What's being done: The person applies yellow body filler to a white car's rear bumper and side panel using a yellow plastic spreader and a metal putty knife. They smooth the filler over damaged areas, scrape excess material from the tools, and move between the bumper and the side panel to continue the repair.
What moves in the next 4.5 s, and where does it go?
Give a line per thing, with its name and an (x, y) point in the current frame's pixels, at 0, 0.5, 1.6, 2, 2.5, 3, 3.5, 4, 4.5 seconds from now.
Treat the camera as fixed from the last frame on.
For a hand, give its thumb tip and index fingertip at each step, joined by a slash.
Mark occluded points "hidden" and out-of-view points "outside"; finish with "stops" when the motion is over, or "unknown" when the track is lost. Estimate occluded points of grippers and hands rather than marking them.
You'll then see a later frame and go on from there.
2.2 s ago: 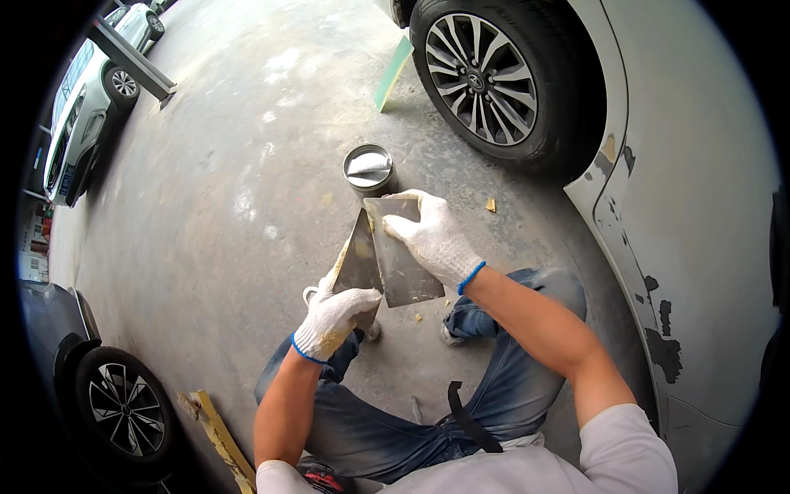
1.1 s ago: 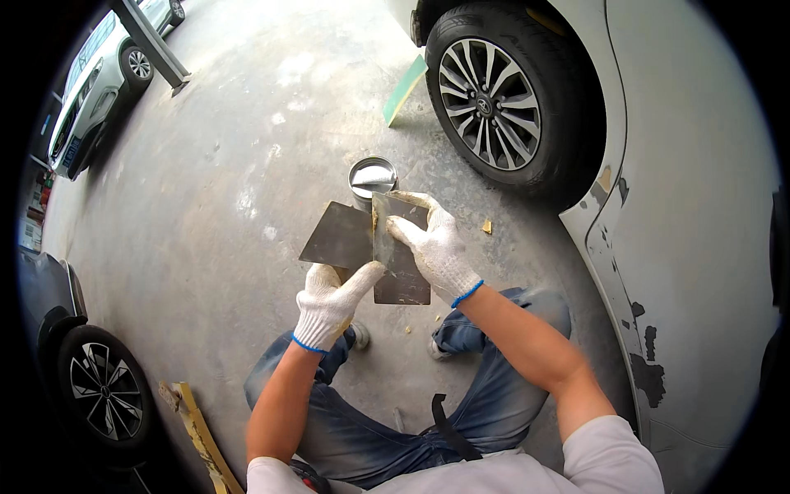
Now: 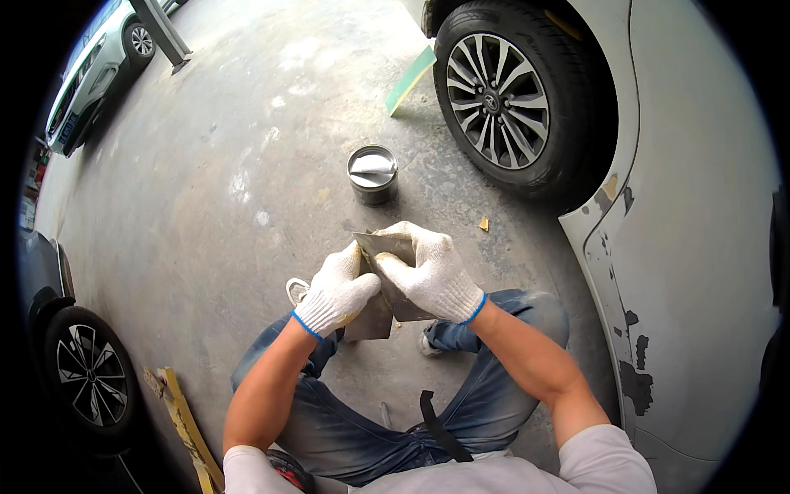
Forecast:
metal putty scraper: (369, 309) (369, 239) (347, 214) (360, 237) (367, 261) (390, 259) (402, 261) (384, 225) (416, 256)
metal putty scraper: (393, 274) (408, 255) (396, 259) (402, 255) (400, 264) (439, 219) (442, 278) (470, 261) (470, 310)
left hand: (373, 281)/(375, 251) (366, 237)/(376, 223) (368, 235)/(356, 213) (378, 255)/(374, 233) (381, 258)/(371, 235) (374, 219)/(374, 222) (400, 221)/(402, 219) (369, 184)/(376, 187) (421, 218)/(417, 221)
right hand: (390, 248)/(387, 232) (400, 217)/(393, 218) (395, 226)/(397, 222) (401, 223)/(400, 221) (395, 233)/(395, 228) (451, 197)/(456, 190) (433, 281)/(438, 279) (469, 224)/(454, 233) (426, 291)/(413, 325)

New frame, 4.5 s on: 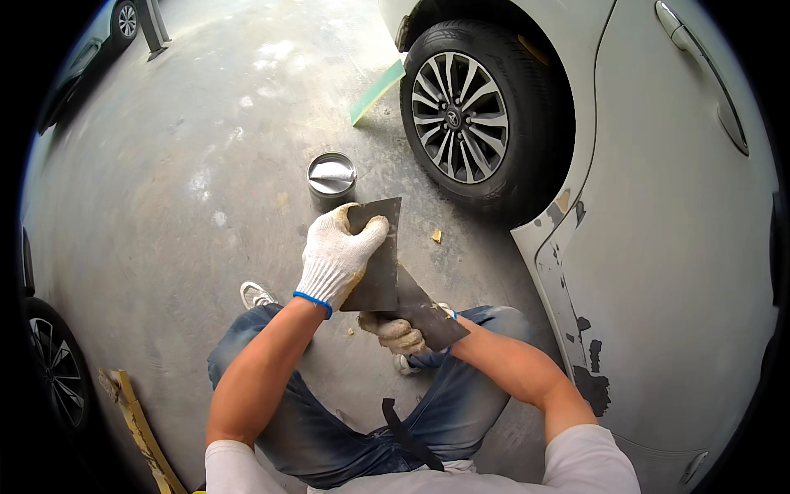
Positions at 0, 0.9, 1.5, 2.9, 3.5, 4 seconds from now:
metal putty scraper: (375, 257) (422, 272) (346, 249) (356, 264) (315, 208) (364, 228)
metal putty scraper: (426, 311) (437, 306) (413, 295) (411, 298) (395, 269) (390, 258)
left hand: (382, 220)/(377, 224) (424, 240)/(403, 231) (345, 205)/(343, 210) (358, 225)/(351, 226) (289, 170)/(298, 170) (373, 247)/(365, 202)
right hand: (383, 293)/(371, 326) (376, 268)/(366, 293) (372, 269)/(355, 303) (371, 291)/(377, 319) (381, 220)/(363, 259) (399, 223)/(396, 223)

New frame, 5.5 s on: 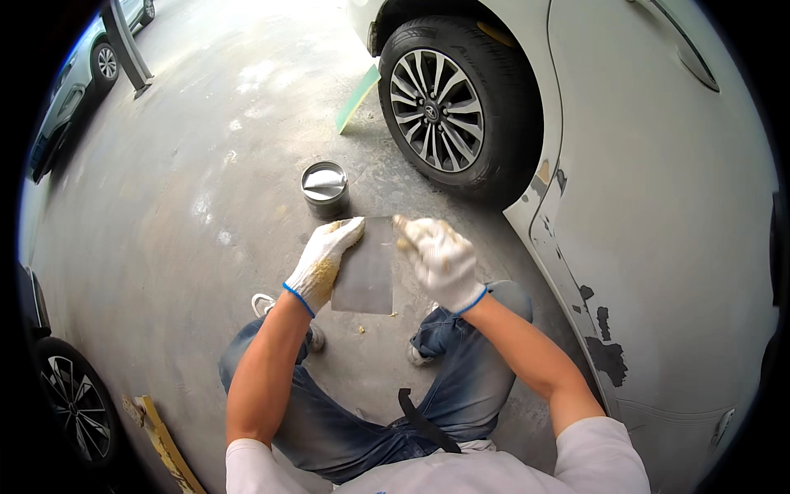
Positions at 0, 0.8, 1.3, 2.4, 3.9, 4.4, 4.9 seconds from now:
metal putty scraper: (363, 264) (351, 220) (362, 219) (362, 284) (372, 252) (361, 283) (361, 275)
metal putty scraper: (402, 241) (346, 222) (353, 203) (388, 247) (409, 224) (385, 253) (385, 246)
left hand: (361, 220)/(368, 232) (360, 226)/(357, 218) (374, 225)/(359, 208) (372, 255)/(372, 245) (368, 255)/(370, 235) (366, 303)/(372, 252) (363, 293)/(366, 242)
right hand: (402, 244)/(403, 220) (352, 274)/(367, 202) (371, 261)/(373, 209) (387, 239)/(385, 232) (406, 208)/(400, 211) (379, 242)/(380, 241) (383, 234)/(389, 234)

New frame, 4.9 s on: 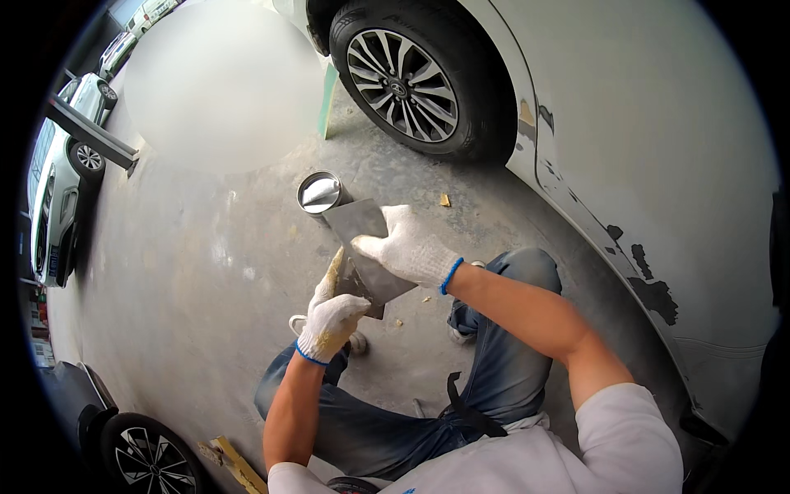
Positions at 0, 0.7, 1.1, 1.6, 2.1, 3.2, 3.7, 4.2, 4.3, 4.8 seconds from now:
metal putty scraper: (355, 287) (359, 280) (372, 321) (345, 240) (359, 285) (409, 356) (384, 328) (366, 332) (368, 334) (374, 322)
metal putty scraper: (368, 252) (388, 252) (349, 266) (395, 261) (431, 279) (422, 297) (472, 244) (405, 307) (407, 320) (419, 297)
left hand: (361, 304)/(354, 251) (356, 289)/(359, 260) (346, 303)/(367, 286) (366, 289)/(366, 253) (393, 291)/(378, 276) (406, 316)/(401, 297) (369, 294)/(370, 288) (355, 295)/(359, 285) (358, 295)/(362, 285) (345, 289)/(361, 294)
right hand: (360, 243)/(371, 238) (371, 245)/(377, 252) (348, 287)/(359, 271) (393, 241)/(379, 245) (425, 263)/(432, 276) (420, 286)/(430, 292) (471, 232)/(463, 246) (402, 324)/(402, 301) (405, 341)/(403, 318) (430, 304)/(412, 286)

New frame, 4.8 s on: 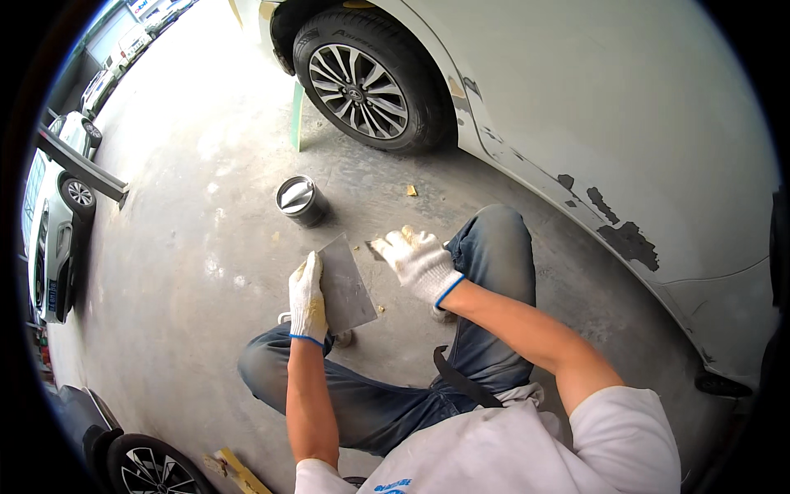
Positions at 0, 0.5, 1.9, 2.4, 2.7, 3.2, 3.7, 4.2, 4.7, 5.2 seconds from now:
metal putty scraper: (342, 284) (379, 310) (260, 321) (316, 285) (342, 283) (227, 259) (195, 249) (186, 125) (213, 114) (242, 111)
metal putty scraper: (377, 251) (362, 256) (387, 372) (379, 361) (350, 336) (284, 323) (253, 206) (257, 157) (304, 136) (289, 127)
left hand: (313, 253)/(329, 260) (362, 272)/(370, 278) (239, 305)/(255, 283) (312, 314)/(317, 303) (293, 316)/(314, 316) (214, 274)/(222, 276) (182, 255)/(179, 248) (180, 122)/(185, 120) (234, 91)/(240, 97) (260, 96)/(271, 79)
right hand: (388, 257)/(368, 241) (362, 256)/(356, 268) (374, 347)/(363, 348) (379, 355)/(367, 342) (364, 307)/(357, 313) (271, 296)/(282, 308) (249, 188)/(252, 200) (267, 143)/(265, 151) (309, 127)/(309, 135) (289, 122)/(296, 126)

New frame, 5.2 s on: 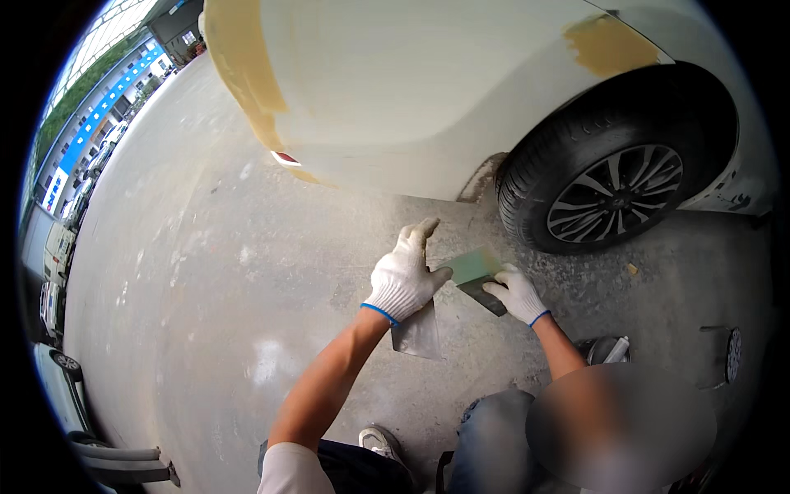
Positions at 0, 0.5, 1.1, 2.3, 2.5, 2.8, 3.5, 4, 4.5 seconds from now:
metal putty scraper: (417, 327) (401, 365) (409, 367) (418, 373) (451, 375) (481, 374) (483, 371) (398, 346) (403, 364)
metal putty scraper: (485, 293) (523, 325) (457, 336) (446, 336) (469, 331) (528, 335) (553, 311) (552, 319) (554, 290)
long green plastic spreader: (469, 266) (473, 312) (504, 308) (494, 301) (508, 297) (529, 287) (535, 305) (487, 304) (478, 309)
left hand: (445, 275)/(433, 230) (431, 320)/(427, 314) (433, 316)/(431, 308) (456, 319)/(441, 315) (482, 316)/(462, 313) (510, 323)/(509, 320) (513, 331)/(499, 320) (435, 303)/(427, 297) (436, 320)/(427, 313)
right hand: (485, 286)/(494, 285) (532, 309)/(523, 313) (467, 309)/(468, 315) (449, 316)/(443, 309) (476, 314)/(467, 308) (534, 323)/(529, 313) (557, 316)/(561, 318) (561, 310)/(559, 303) (566, 277)/(560, 276)

